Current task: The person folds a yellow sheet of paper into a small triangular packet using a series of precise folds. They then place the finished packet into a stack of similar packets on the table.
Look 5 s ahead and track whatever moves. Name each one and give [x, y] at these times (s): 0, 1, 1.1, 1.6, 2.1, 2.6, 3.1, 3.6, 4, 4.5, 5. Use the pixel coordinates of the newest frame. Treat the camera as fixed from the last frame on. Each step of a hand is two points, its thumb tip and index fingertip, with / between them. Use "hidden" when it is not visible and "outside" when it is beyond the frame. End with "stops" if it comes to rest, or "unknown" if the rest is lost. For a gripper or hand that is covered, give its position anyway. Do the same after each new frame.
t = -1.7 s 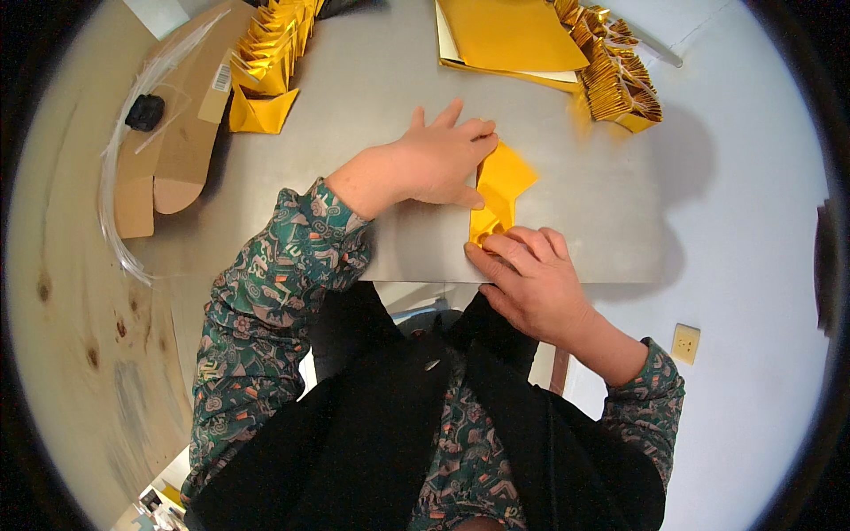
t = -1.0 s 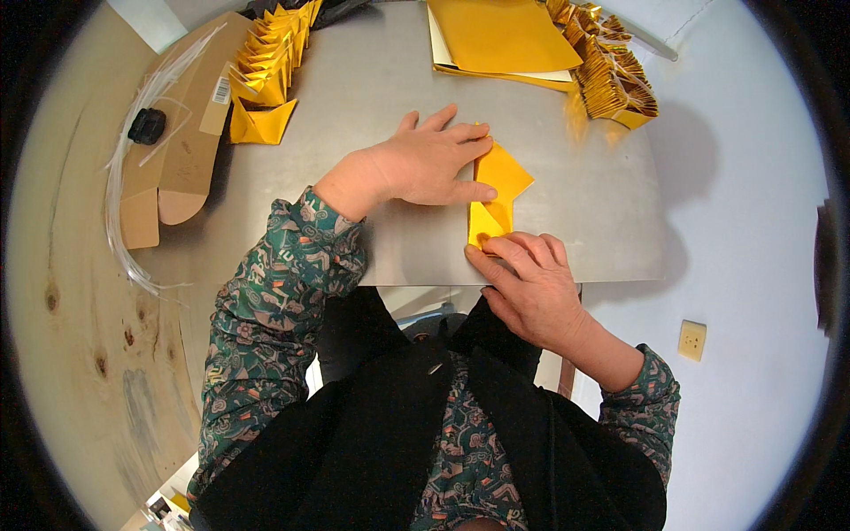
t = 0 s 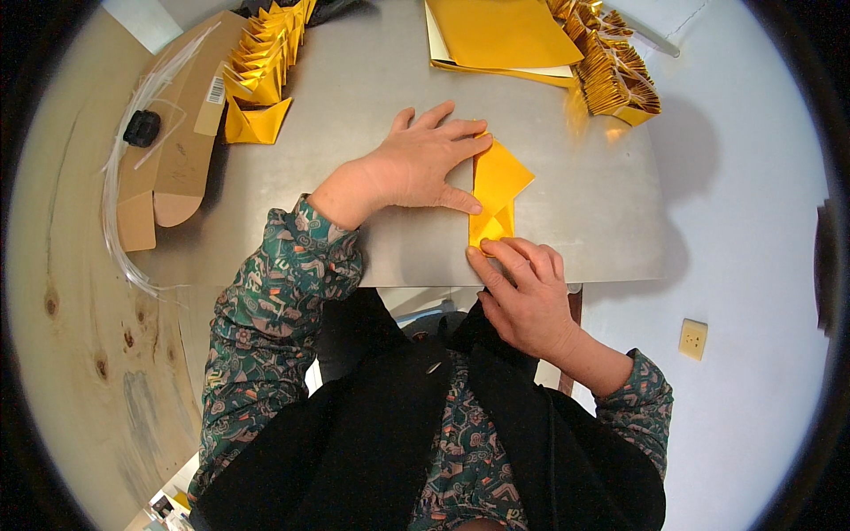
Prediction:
folded gold paper sheet: [497, 192] [498, 193] [498, 192] [498, 196] [498, 198] [495, 197] [488, 243] [502, 247] [488, 237] [488, 236] [506, 239]
right hand: [489, 294]/[472, 254] [493, 295]/[476, 253] [496, 293]/[475, 254] [514, 299]/[495, 261] [506, 307]/[490, 262] [513, 300]/[494, 258] [524, 293]/[536, 275] [492, 301]/[505, 266] [481, 296]/[507, 268] [472, 294]/[493, 275] [476, 289]/[491, 280]

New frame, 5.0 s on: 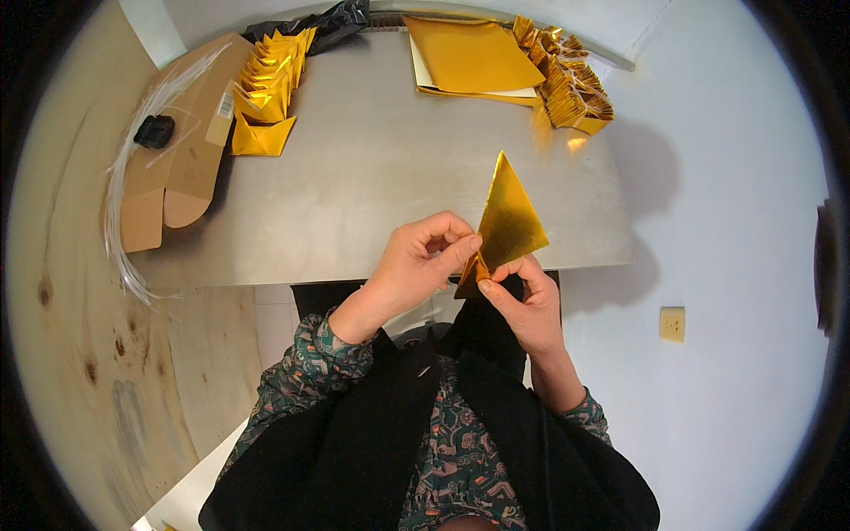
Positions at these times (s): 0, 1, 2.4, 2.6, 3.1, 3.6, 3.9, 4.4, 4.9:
folded gold paper sheet: [502, 234] [492, 215] [480, 272] [477, 271] [477, 266] [478, 267] [479, 271] [479, 278] [486, 292]
left hand: [475, 240]/[472, 247] [460, 223]/[472, 226] [457, 288]/[453, 255] [453, 274]/[443, 262] [458, 267]/[450, 257] [454, 272]/[447, 267] [451, 266]/[435, 275] [452, 266]/[433, 281] [459, 277]/[433, 292]
right hand: [479, 284]/[492, 274] [505, 271]/[506, 280] [497, 272]/[495, 259] [490, 267]/[488, 252] [486, 264]/[481, 248] [493, 265]/[488, 249] [492, 266]/[486, 250] [493, 271]/[485, 259] [486, 281]/[481, 267]

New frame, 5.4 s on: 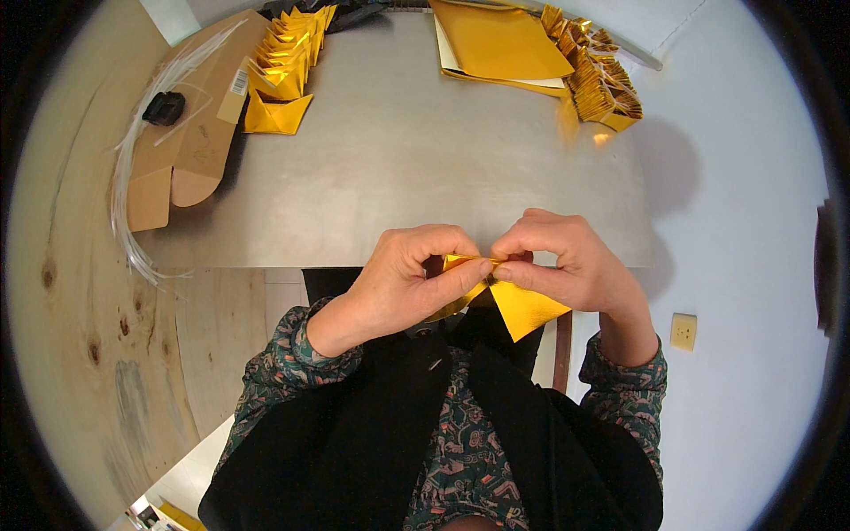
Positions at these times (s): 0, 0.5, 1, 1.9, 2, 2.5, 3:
folded gold paper sheet: [502, 292] [505, 292] [500, 271] [514, 257] [514, 258] [504, 270] [508, 263]
left hand: [485, 270]/[479, 274] [483, 267]/[470, 275] [476, 247]/[463, 265] [464, 256]/[444, 269] [462, 261]/[441, 269] [466, 231]/[440, 244] [460, 245]/[447, 256]
right hand: [501, 275]/[495, 262] [505, 273]/[500, 267] [504, 250]/[497, 244] [507, 228]/[502, 225] [505, 231]/[501, 227] [497, 242]/[494, 238] [496, 231]/[496, 229]

